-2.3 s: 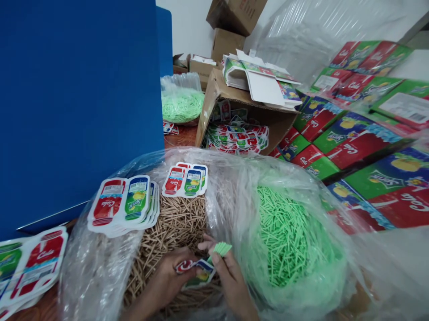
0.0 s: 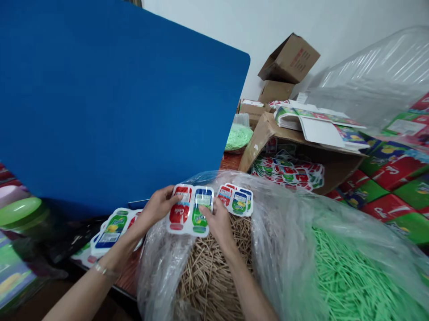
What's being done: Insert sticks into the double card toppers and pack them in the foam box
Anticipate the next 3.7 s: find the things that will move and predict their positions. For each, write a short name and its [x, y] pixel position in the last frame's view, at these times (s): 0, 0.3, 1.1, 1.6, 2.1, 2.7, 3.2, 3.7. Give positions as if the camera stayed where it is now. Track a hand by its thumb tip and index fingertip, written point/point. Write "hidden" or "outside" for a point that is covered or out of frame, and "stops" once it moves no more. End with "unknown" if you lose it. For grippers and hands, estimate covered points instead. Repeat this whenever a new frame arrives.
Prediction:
red and green double card topper: [190, 210] [188, 203] stops
red and green double card topper: [233, 200] [233, 200] [229, 191] [219, 281] [175, 291] [181, 285] [231, 320] [233, 293]
left hand: [186, 194]/[185, 196] [188, 188]/[187, 179] [230, 180]/[227, 176] [228, 264]/[218, 258] [178, 280]/[171, 284] [181, 272]/[175, 280] [228, 292]/[233, 299] [229, 266]/[232, 276]
right hand: [203, 205]/[203, 200] [199, 201]/[205, 187] [259, 273]/[250, 264] [243, 277]/[236, 273] [234, 297]/[224, 279] [243, 306]/[227, 280] [236, 296]/[228, 290] [238, 261]/[234, 259]

